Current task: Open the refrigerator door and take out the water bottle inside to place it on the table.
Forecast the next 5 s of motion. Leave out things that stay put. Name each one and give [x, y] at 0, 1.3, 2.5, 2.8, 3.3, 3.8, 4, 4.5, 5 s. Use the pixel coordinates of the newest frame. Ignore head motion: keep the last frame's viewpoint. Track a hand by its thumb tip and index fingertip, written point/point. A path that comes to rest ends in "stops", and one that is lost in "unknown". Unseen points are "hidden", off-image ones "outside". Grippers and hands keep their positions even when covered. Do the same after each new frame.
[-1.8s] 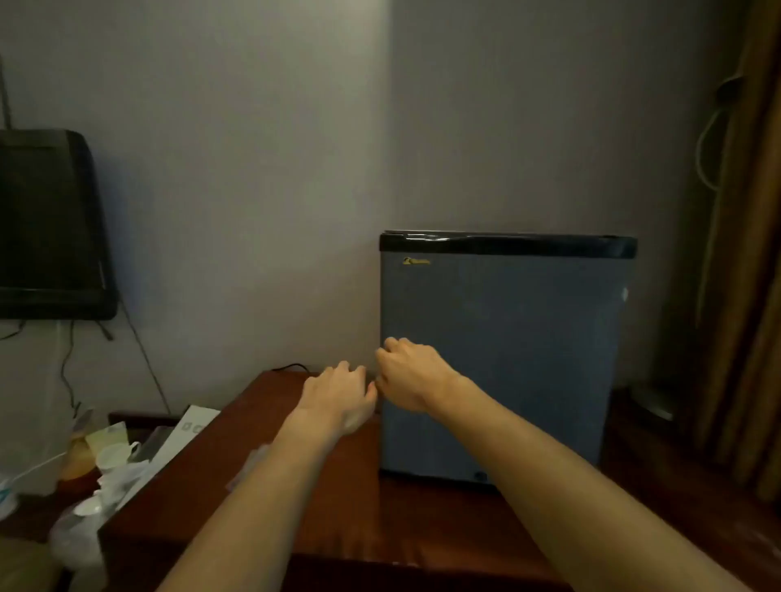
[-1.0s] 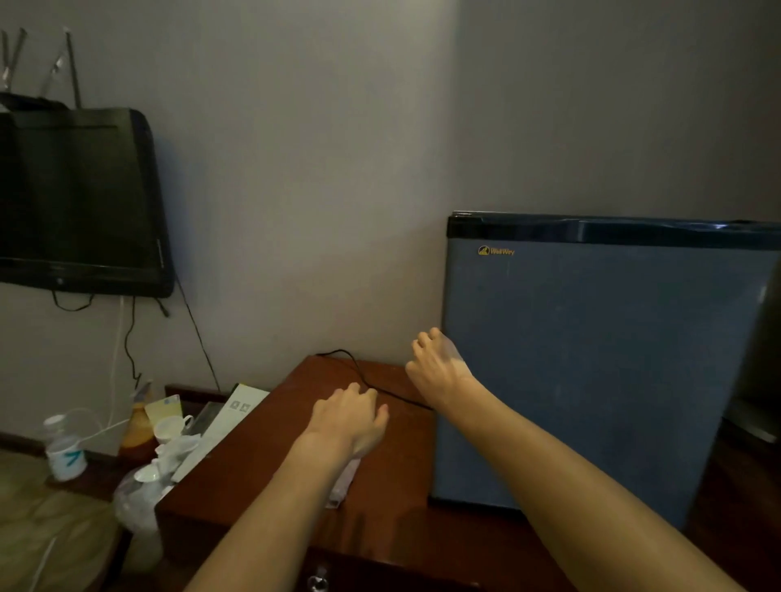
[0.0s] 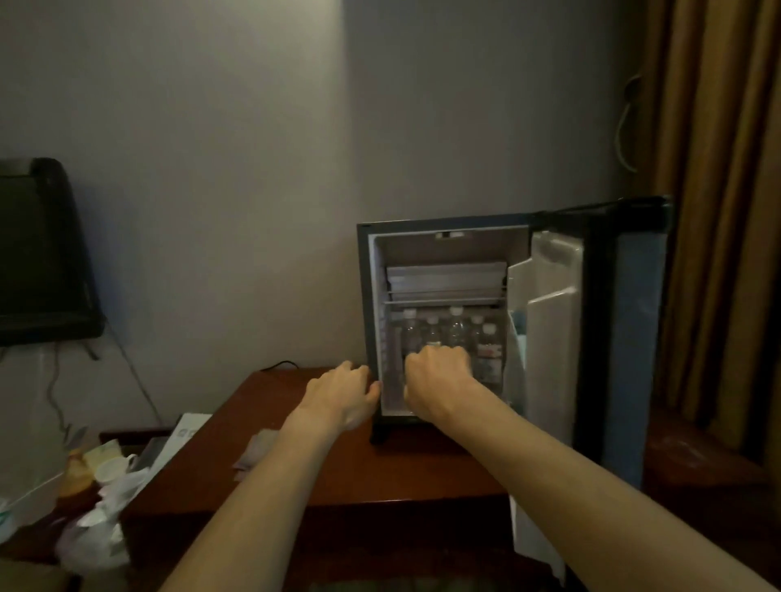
blue-gray mini fridge door: [592, 385] [606, 345] stops
tall green-label water bottle: [411, 338] [411, 338] [417, 344] [404, 365] [310, 382] [282, 372] [277, 373] [277, 374] [282, 379]
tall green-label water bottle: [458, 336] [458, 336] [452, 341] [444, 362] [355, 384] [308, 367] [305, 362] [301, 366] [309, 366]
left hand: [379, 379]/[365, 381] [439, 380]/[418, 365] [435, 357]/[404, 344] [420, 374]/[386, 354] [328, 391]/[296, 375] [300, 379]/[273, 369] [296, 380]/[269, 371] [293, 384]/[270, 374] [288, 393]/[258, 391]
right hand: [410, 379]/[420, 372] [446, 370]/[458, 367] [441, 349]/[455, 341] [432, 365]/[453, 355] [344, 386]/[364, 371] [297, 372]/[318, 359] [295, 365]/[314, 354] [290, 374]/[308, 359] [296, 383]/[319, 370]

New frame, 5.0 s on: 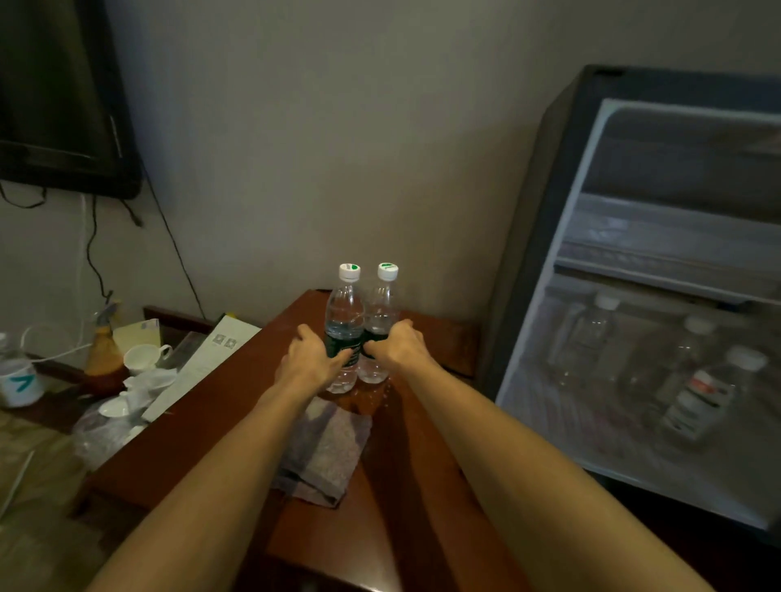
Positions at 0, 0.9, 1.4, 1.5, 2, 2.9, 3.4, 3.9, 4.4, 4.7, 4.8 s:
small bottle with white and blue label: [586, 342] [586, 342] [586, 342] [586, 342] [586, 342] [614, 350] [584, 421] [396, 377] [379, 361] stops
small bottle with white and red label: [705, 400] [705, 400] [705, 400] [705, 400] [701, 396] [700, 392] [659, 441] [481, 430] [428, 396] [424, 371] [425, 364]
left hand: [349, 353]/[307, 336] [654, 484]/[615, 442] [667, 434]/[637, 413] [661, 427]/[632, 410] [633, 392]/[594, 353] [648, 373]/[594, 336] [629, 461]/[561, 394] [422, 402]/[378, 364] [407, 375]/[371, 351] [400, 383]/[366, 352] [396, 384]/[365, 353]
right hand: [365, 345]/[400, 330] [657, 441]/[669, 430] [707, 396]/[710, 401] [707, 370]/[710, 383] [687, 372]/[706, 371] [679, 386]/[704, 386] [640, 435]/[658, 438] [454, 428]/[480, 404] [401, 395]/[436, 367] [401, 369]/[432, 350] [404, 361]/[434, 345]

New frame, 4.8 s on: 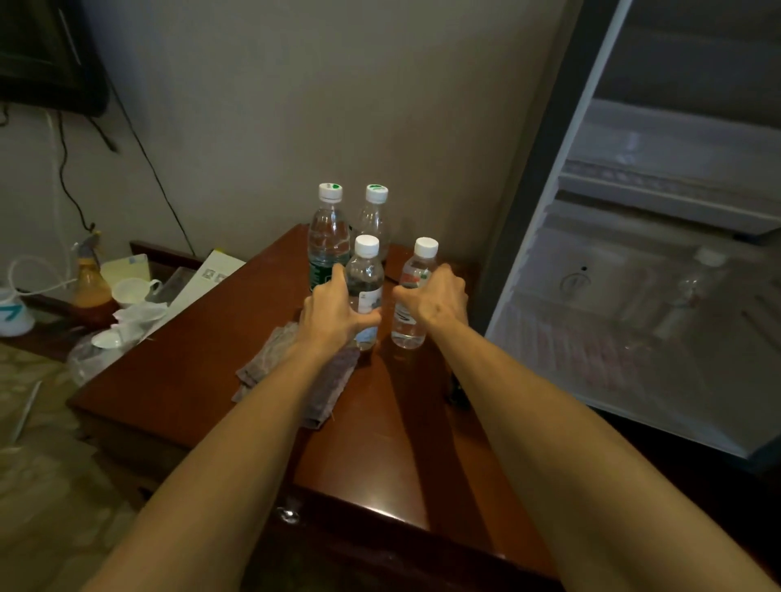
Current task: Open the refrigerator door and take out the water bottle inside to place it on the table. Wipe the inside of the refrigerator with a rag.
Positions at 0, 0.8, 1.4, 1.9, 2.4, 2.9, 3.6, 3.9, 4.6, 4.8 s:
small clear unlabeled bottle: [683, 299] [683, 299] [683, 299] [683, 299] [671, 302] [688, 320] [444, 355] [410, 323] [399, 314] [402, 314]
left hand: [384, 315]/[352, 282] [382, 319]/[350, 289] [412, 347]/[392, 334] [621, 401]/[591, 382] [603, 350]/[578, 339] [568, 389]/[542, 369] [364, 405]/[341, 398] [321, 389]/[305, 374] [307, 391]/[296, 382] [296, 398]/[283, 387]
right hand: [392, 291]/[426, 276] [392, 296]/[431, 280] [460, 328]/[470, 346] [664, 334]/[682, 342] [630, 302]/[697, 302] [646, 322]/[683, 312] [407, 376]/[450, 336] [377, 337]/[421, 309] [369, 334]/[420, 312] [380, 349]/[416, 337]

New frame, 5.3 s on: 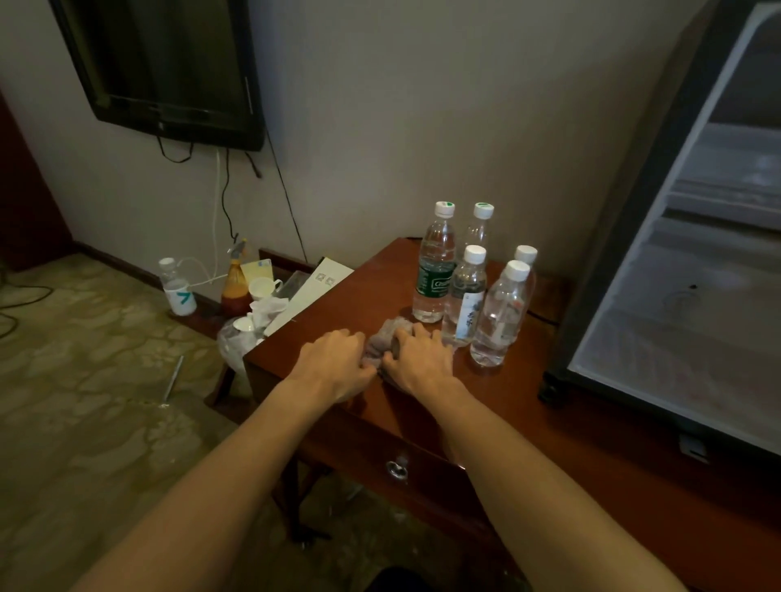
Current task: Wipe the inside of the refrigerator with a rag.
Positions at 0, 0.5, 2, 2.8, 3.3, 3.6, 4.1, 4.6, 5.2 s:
gray cloth rag: [386, 345] [472, 386] [628, 366] [773, 432] [679, 385] [638, 371] outside outside [651, 373]
left hand: [375, 355]/[361, 350] [439, 395]/[425, 384] [562, 401]/[556, 387] [567, 400]/[560, 386] [562, 400]/[558, 385] [561, 401]/[560, 390] stops
right hand: [388, 354]/[401, 338] [472, 387]/[474, 369] [591, 393]/[591, 372] [741, 447]/[745, 425] [646, 410]/[630, 389] [608, 387]/[604, 361] [760, 464]/[760, 437] outside [620, 399]/[612, 366]

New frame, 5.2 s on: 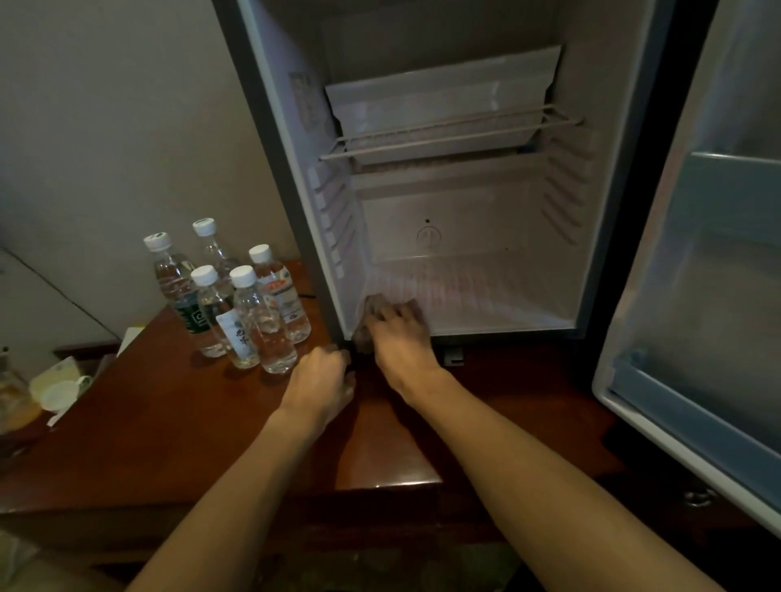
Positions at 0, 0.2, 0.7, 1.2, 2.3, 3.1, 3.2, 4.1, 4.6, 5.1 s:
gray cloth rag: [383, 317] [396, 319] [498, 313] [374, 319] [463, 318] [472, 317] [496, 316] [374, 295] [380, 269] [374, 319]
right hand: [387, 347]/[374, 321] [402, 343]/[392, 317] [506, 320]/[506, 301] [372, 345]/[365, 322] [475, 367]/[469, 324] [485, 355]/[479, 326] [514, 358]/[505, 335] [369, 312]/[370, 301] [369, 286]/[374, 268] [368, 350]/[374, 336]

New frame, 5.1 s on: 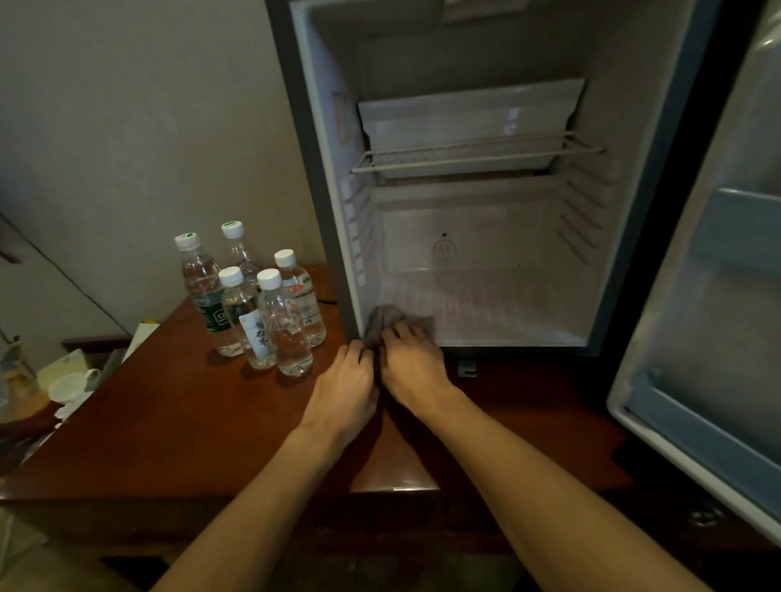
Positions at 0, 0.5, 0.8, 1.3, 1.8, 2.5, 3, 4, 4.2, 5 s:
gray cloth rag: [392, 327] [397, 288] [399, 277] [400, 317] [401, 282] [407, 321] [402, 295] [408, 320] [403, 313] [403, 293]
left hand: [372, 385]/[372, 362] [383, 376]/[391, 332] [383, 374]/[392, 332] [384, 382]/[386, 352] [383, 373]/[392, 331] [382, 370]/[387, 345] [384, 365]/[393, 332] [385, 365]/[389, 341] [387, 361]/[389, 342] [389, 363]/[391, 335]
right hand: [385, 357]/[390, 344] [391, 301]/[395, 294] [387, 285]/[395, 281] [402, 320]/[402, 314] [395, 290]/[399, 282] [401, 331]/[402, 322] [402, 300]/[405, 296] [400, 333]/[401, 326] [395, 318]/[400, 318] [397, 299]/[406, 301]

